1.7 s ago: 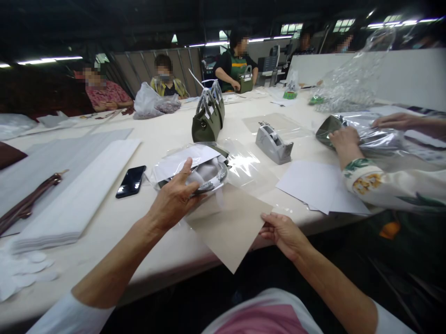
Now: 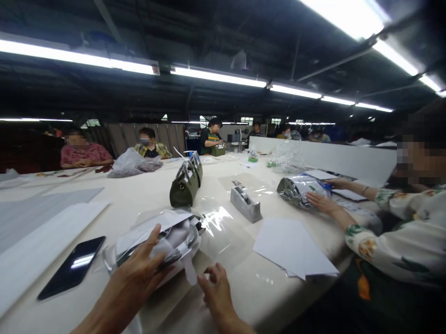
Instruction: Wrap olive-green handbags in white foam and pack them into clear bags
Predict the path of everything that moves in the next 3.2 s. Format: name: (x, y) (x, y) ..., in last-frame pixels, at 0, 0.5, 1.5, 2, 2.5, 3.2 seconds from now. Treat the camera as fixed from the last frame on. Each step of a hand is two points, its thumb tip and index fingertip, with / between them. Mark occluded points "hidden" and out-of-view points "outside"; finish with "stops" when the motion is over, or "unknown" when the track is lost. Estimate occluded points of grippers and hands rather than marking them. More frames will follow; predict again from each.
olive handbag packed in clear bag: (159, 243) (156, 238) (147, 229) (185, 234) (199, 232) hidden
left hand: (171, 266)/(169, 258) (158, 263)/(158, 259) (121, 200)/(104, 203) (125, 173)/(116, 190) (130, 138)/(145, 176) (250, 142)/(260, 150)

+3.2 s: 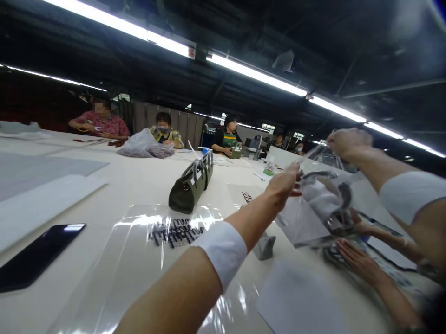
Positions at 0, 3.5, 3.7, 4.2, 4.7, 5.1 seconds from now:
olive-green handbag: (187, 193) hidden hidden hidden outside outside
black smartphone: (38, 255) (26, 257) (22, 273) (67, 255) (75, 266) (75, 266)
left hand: (299, 163)/(308, 178) (48, 270)/(21, 264) (38, 293)/(13, 277) (88, 272)/(74, 262) outside outside

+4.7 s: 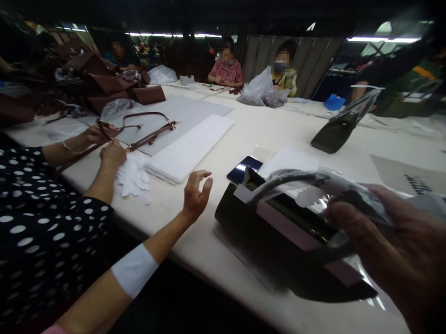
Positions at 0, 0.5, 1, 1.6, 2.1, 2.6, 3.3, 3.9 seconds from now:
olive-green handbag: (289, 241) (277, 233) (262, 222) (262, 222) (262, 222) (262, 222) (284, 256) (277, 253)
white foam sheet: (293, 167) (293, 167) (293, 167) (299, 150) (312, 122) (319, 133) (325, 181) (303, 186)
left hand: (210, 181)/(211, 174) (237, 253)/(241, 254) (232, 276)/(240, 269) (339, 106)/(306, 101) (348, 118)/(323, 102) (351, 126)/(322, 118) (297, 258)/(301, 226) (323, 231)/(311, 203)
right hand: (333, 210)/(333, 203) (340, 207)/(327, 200) (357, 172)/(339, 173) (328, 136)/(322, 126) (322, 148)/(301, 142) unknown

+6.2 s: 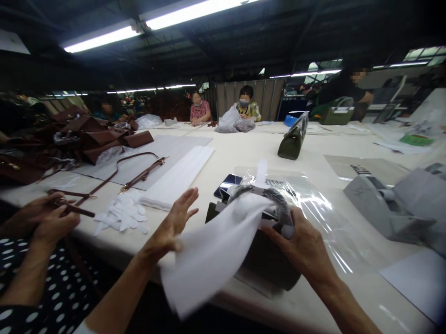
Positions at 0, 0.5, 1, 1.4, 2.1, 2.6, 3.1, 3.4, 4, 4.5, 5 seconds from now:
olive-green handbag: (258, 243) (254, 238) (257, 241) (259, 246) (257, 235) (264, 230) (267, 250) (266, 245) (260, 247) (259, 246) (263, 248)
white foam sheet: (213, 249) (223, 258) (223, 258) (238, 249) (226, 244) (232, 203) (240, 215) (239, 216) (242, 184) (261, 235) (257, 238)
left hand: (192, 252)/(196, 194) (229, 212)/(231, 197) (222, 203)/(226, 188) (281, 331)/(277, 287) outside (244, 257)/(243, 259) (267, 269)/(267, 270) (266, 270)/(268, 270) (273, 207)/(269, 206) (309, 287)/(312, 284) (291, 287)/(304, 280)
right hand: (267, 226)/(281, 212) (268, 223)/(279, 210) (266, 226)/(273, 215) (268, 228)/(275, 216) (271, 215)/(275, 203) (273, 198)/(276, 191) (274, 212)/(276, 214) (310, 305)/(294, 265) (301, 285)/(295, 275) (301, 273)/(304, 274) (314, 283)/(317, 274)

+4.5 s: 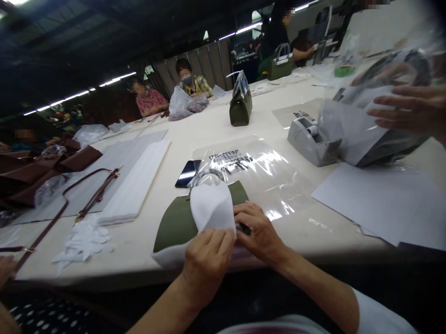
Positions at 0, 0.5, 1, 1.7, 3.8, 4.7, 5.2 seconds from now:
white foam sheet: (213, 209) (212, 212) (216, 213) (215, 209) (194, 215) (194, 215) (199, 220)
piece of clear tape: hidden hidden hidden hidden (335, 126) (281, 185) (231, 239)
left hand: (231, 239)/(235, 235) (222, 244)/(229, 235) (234, 246)/(241, 237) (187, 196)/(200, 178) unknown
right hand: (233, 229)/(234, 229) (241, 232)/(243, 224) (244, 226)/(244, 221) (229, 258)/(224, 240) (340, 123)/(340, 123) unknown

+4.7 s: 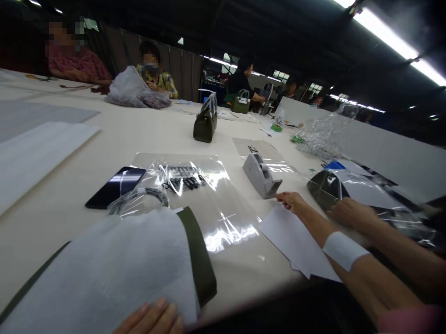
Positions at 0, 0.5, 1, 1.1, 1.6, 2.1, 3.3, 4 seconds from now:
white foam sheet: (111, 274) (122, 280) (119, 277) (121, 277) (117, 280) (124, 272) (151, 266) (154, 266)
piece of clear tape: (251, 231) outside outside outside outside (200, 321) hidden hidden

